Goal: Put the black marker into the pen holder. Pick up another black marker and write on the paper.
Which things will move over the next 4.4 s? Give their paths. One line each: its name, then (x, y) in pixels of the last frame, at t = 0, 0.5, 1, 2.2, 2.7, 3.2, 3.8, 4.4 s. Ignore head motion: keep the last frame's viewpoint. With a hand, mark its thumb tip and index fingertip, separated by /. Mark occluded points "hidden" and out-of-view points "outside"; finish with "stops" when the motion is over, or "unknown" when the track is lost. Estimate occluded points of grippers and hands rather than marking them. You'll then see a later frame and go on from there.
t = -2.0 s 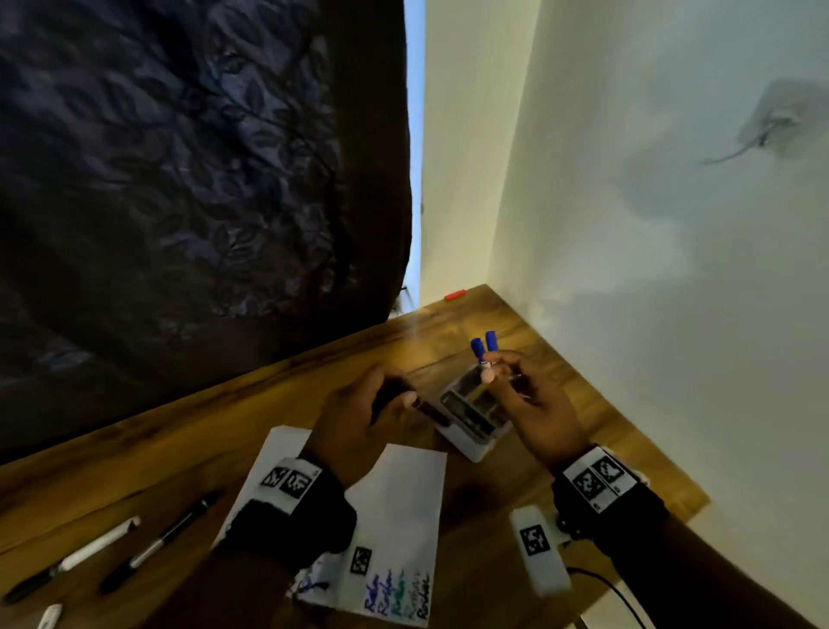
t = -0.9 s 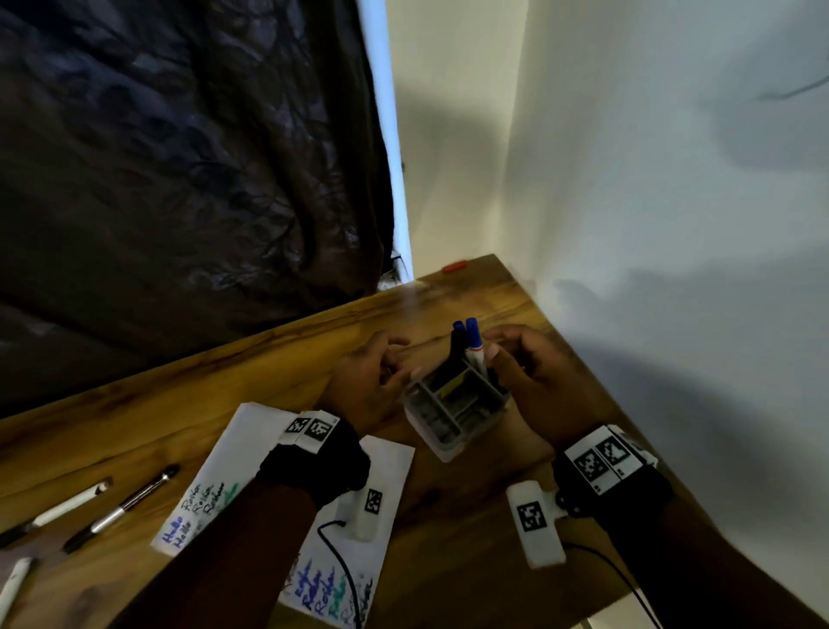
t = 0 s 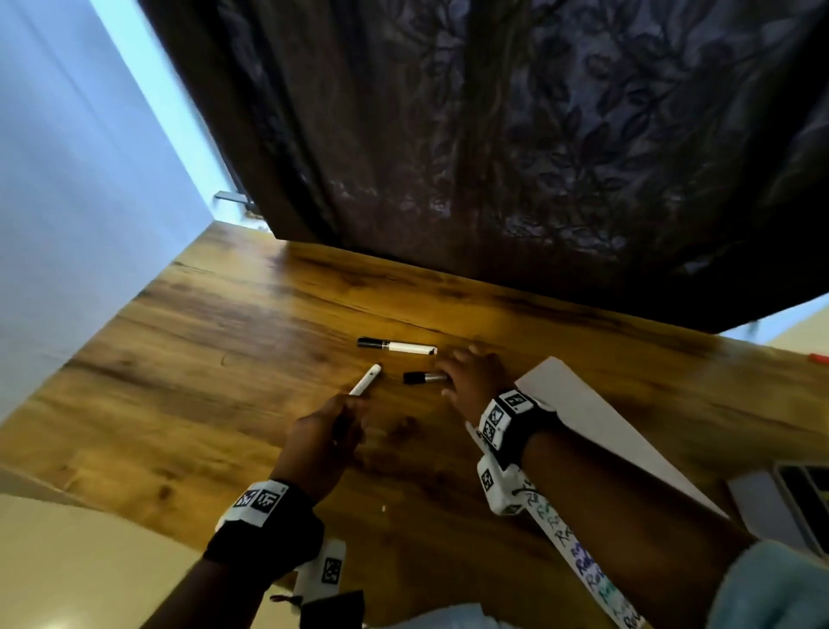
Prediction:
black and silver marker: (433, 377) (441, 404) (624, 457) (627, 485) (623, 504) stops
left hand: (358, 426)/(367, 409) (418, 413)/(432, 382) (565, 456)/(575, 444) (546, 492)/(540, 442) stops
right hand: (443, 388)/(436, 365) (442, 410)/(435, 390) (623, 416)/(603, 472) (624, 477)/(610, 465) (615, 504)/(614, 487) (603, 507)/(608, 498) (602, 508)/(610, 501) (606, 503)/(614, 495)

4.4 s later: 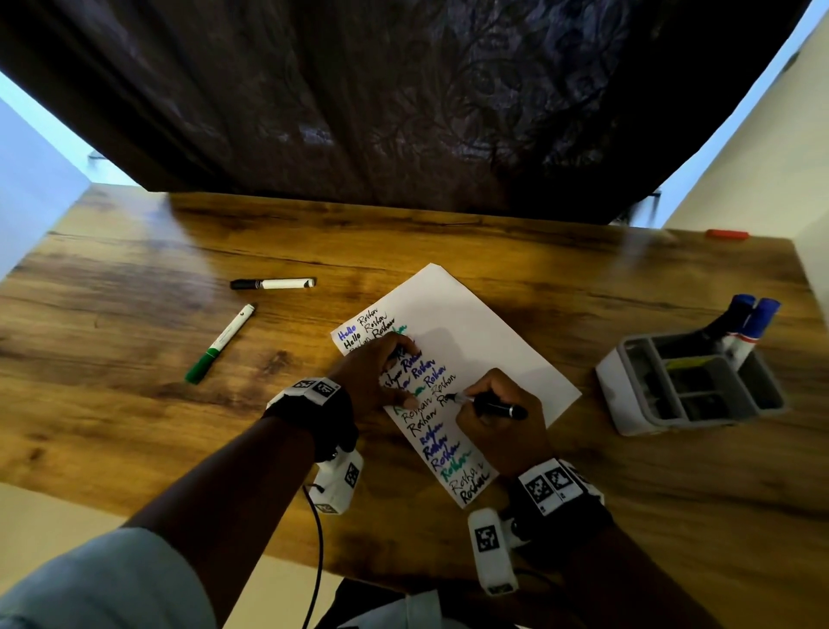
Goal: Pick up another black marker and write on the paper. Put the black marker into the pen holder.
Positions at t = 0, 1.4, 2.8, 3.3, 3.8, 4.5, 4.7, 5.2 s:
black and silver marker: (487, 405) (494, 403) (502, 337) (437, 316) (431, 306) (433, 348) (462, 374) (624, 374)
left hand: (416, 401)/(413, 352) (416, 401)/(412, 353) (388, 347)/(404, 341) (384, 345)/(406, 328) (401, 317)/(415, 335) (415, 354)/(416, 355) (434, 365)/(439, 354) (567, 384)/(573, 345)
right hand: (464, 403)/(473, 395) (469, 399)/(480, 393) (480, 336)/(482, 337) (404, 312)/(403, 322) (396, 308)/(403, 314) (484, 333)/(489, 327) (488, 388)/(486, 380) (612, 381)/(613, 371)

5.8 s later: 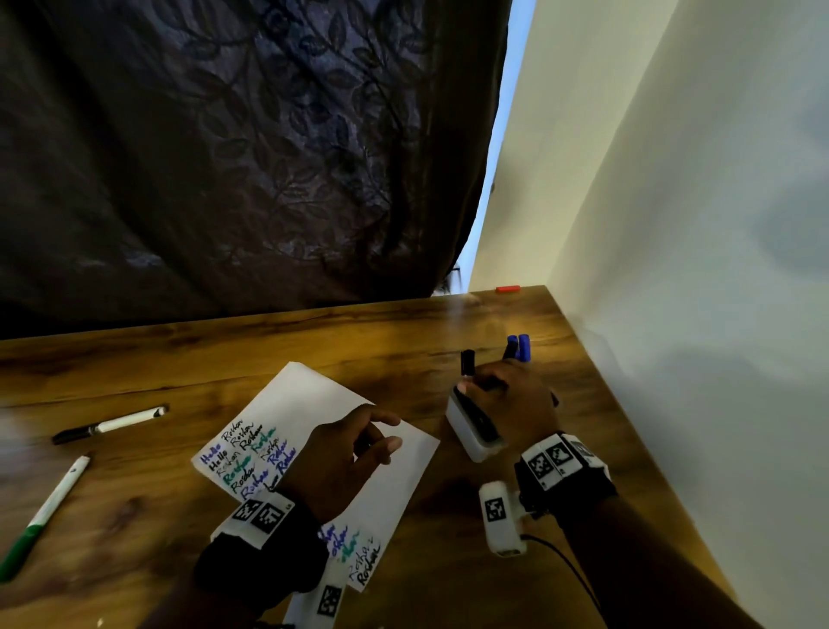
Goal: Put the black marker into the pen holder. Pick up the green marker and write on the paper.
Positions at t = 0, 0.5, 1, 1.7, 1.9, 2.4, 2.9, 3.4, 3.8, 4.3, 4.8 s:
white marker with green cap: (44, 516) (44, 516) (44, 516) (44, 516) (34, 514) (84, 455) (249, 453) (365, 412) (384, 420) (372, 476) (367, 483)
left hand: (400, 435)/(400, 419) (393, 436)/(395, 424) (373, 439)/(377, 428) (87, 492)/(95, 485) (58, 525)/(29, 500) (95, 468)/(104, 459) (271, 479)/(263, 411) (292, 496)/(284, 421) (299, 490)/(301, 450) (322, 516)/(316, 456) (323, 515)/(315, 455)
right hand: (463, 378)/(471, 383) (463, 385)/(474, 368) (457, 401)/(473, 368) (169, 452)/(177, 420) (137, 476)/(145, 449) (155, 472)/(166, 441) (234, 411)/(215, 411) (375, 360)/(352, 339) (364, 408)/(360, 389) (351, 489)/(354, 478) (347, 497)/(351, 485)

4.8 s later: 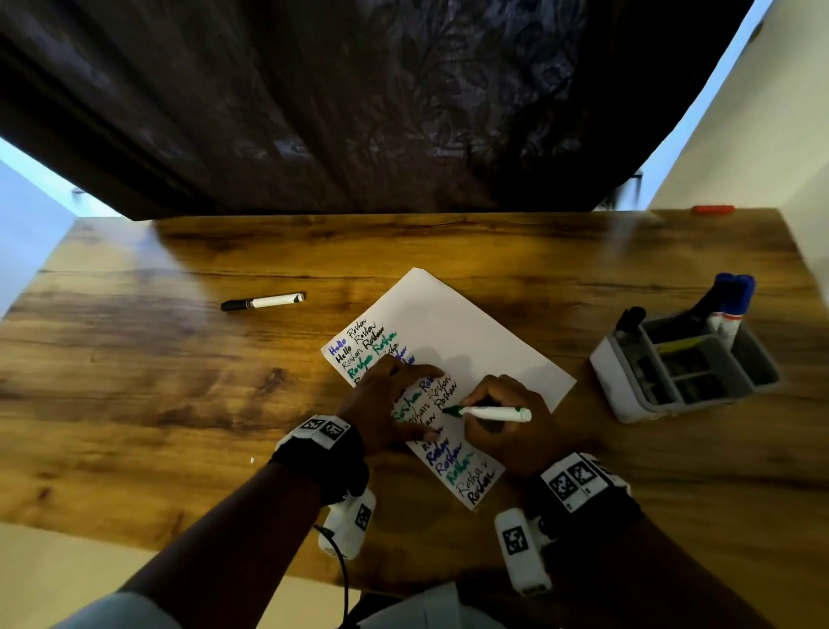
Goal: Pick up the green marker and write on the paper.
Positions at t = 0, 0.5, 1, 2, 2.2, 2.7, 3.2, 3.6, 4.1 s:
white marker with green cap: (487, 412) (490, 414) (495, 413) (501, 410) (501, 407) (503, 405) (510, 389) (496, 377) (392, 331)
left hand: (436, 429)/(434, 370) (436, 430)/(434, 369) (435, 431)/(435, 370) (435, 430)/(433, 370) (436, 431)/(433, 370) (436, 430)/(434, 370) (435, 426)/(432, 362) (389, 378)/(399, 349) (359, 370)/(370, 333)
right hand: (463, 420)/(469, 409) (466, 419)/(473, 410) (469, 415)/(477, 407) (478, 411)/(484, 403) (478, 409)/(486, 401) (481, 409)/(488, 400) (487, 389)/(490, 381) (474, 379)/(481, 370) (385, 332)/(383, 331)

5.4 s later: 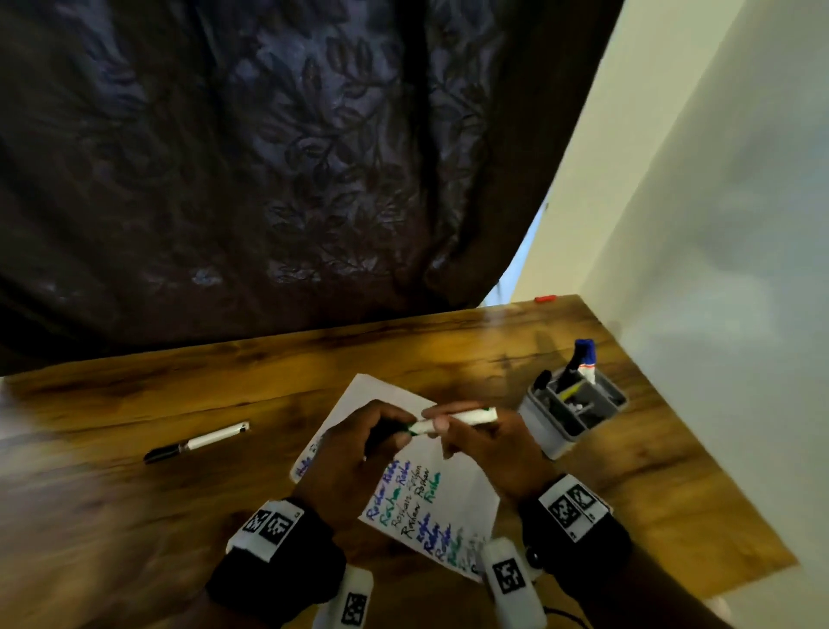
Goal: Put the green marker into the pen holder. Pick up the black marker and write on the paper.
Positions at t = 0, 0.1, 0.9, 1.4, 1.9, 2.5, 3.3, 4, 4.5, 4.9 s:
white marker with green cap: (443, 423) (442, 435) (584, 373) (553, 380) (547, 377) stops
white marker with black cap: (197, 442) (197, 442) (197, 442) (197, 442) (197, 442) (207, 439) (426, 418) (579, 368) (475, 468) (471, 473)
left hand: (408, 432)/(414, 426) (422, 437)/(428, 430) (524, 435)/(519, 416) (508, 445)/(506, 429) (475, 443)/(475, 426) (237, 437)/(208, 411) (402, 435)/(399, 422) (365, 433)/(359, 457) (427, 514)/(398, 484) (423, 516)/(394, 479)
right hand: (437, 417)/(428, 416) (463, 421)/(452, 419) (585, 367)/(588, 360) (551, 390)/(557, 388) (554, 387)/(556, 371) (390, 403)/(388, 392) (408, 376)/(379, 387) (558, 330)/(538, 347) (461, 467)/(455, 465) (463, 487)/(456, 476)

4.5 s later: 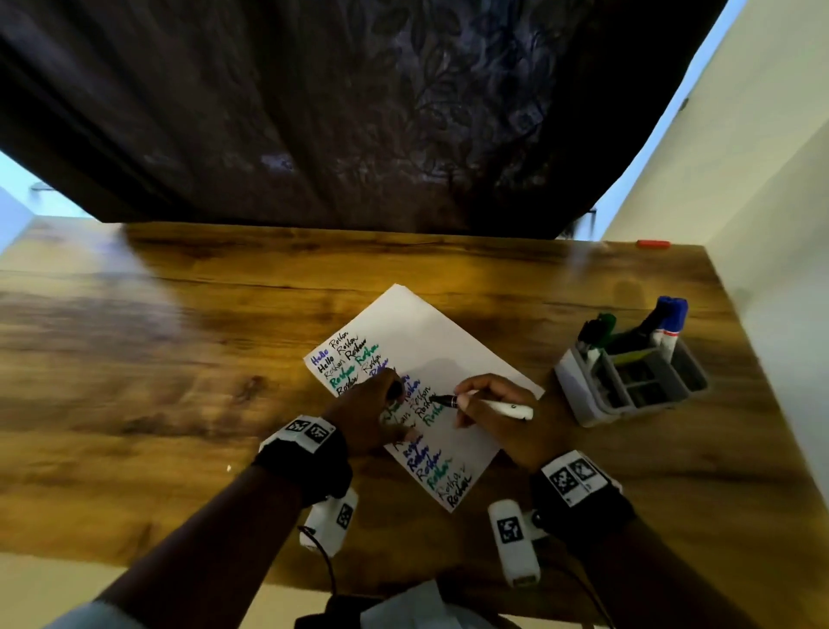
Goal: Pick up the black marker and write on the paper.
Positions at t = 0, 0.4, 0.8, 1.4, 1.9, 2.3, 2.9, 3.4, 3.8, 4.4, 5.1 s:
white marker with black cap: (483, 406) (483, 411) (484, 415) (479, 416) (485, 413) (486, 410) (489, 408) (492, 406) (495, 405) (500, 395) (449, 352)
left hand: (418, 433)/(400, 397) (416, 434)/(399, 391) (417, 434)/(400, 389) (417, 434)/(398, 390) (417, 435)/(399, 391) (418, 435)/(399, 391) (419, 434)/(399, 390) (419, 434)/(399, 391) (419, 434)/(399, 391) (420, 435)/(398, 393) (398, 378)/(398, 380)
right hand: (463, 400)/(458, 396) (461, 420)/(457, 407) (462, 422)/(458, 414) (457, 426)/(455, 417) (463, 420)/(462, 414) (462, 416)/(463, 410) (466, 414)/(467, 408) (470, 411)/(471, 404) (472, 410)/(474, 404) (480, 399)/(477, 390) (447, 347)/(442, 353)

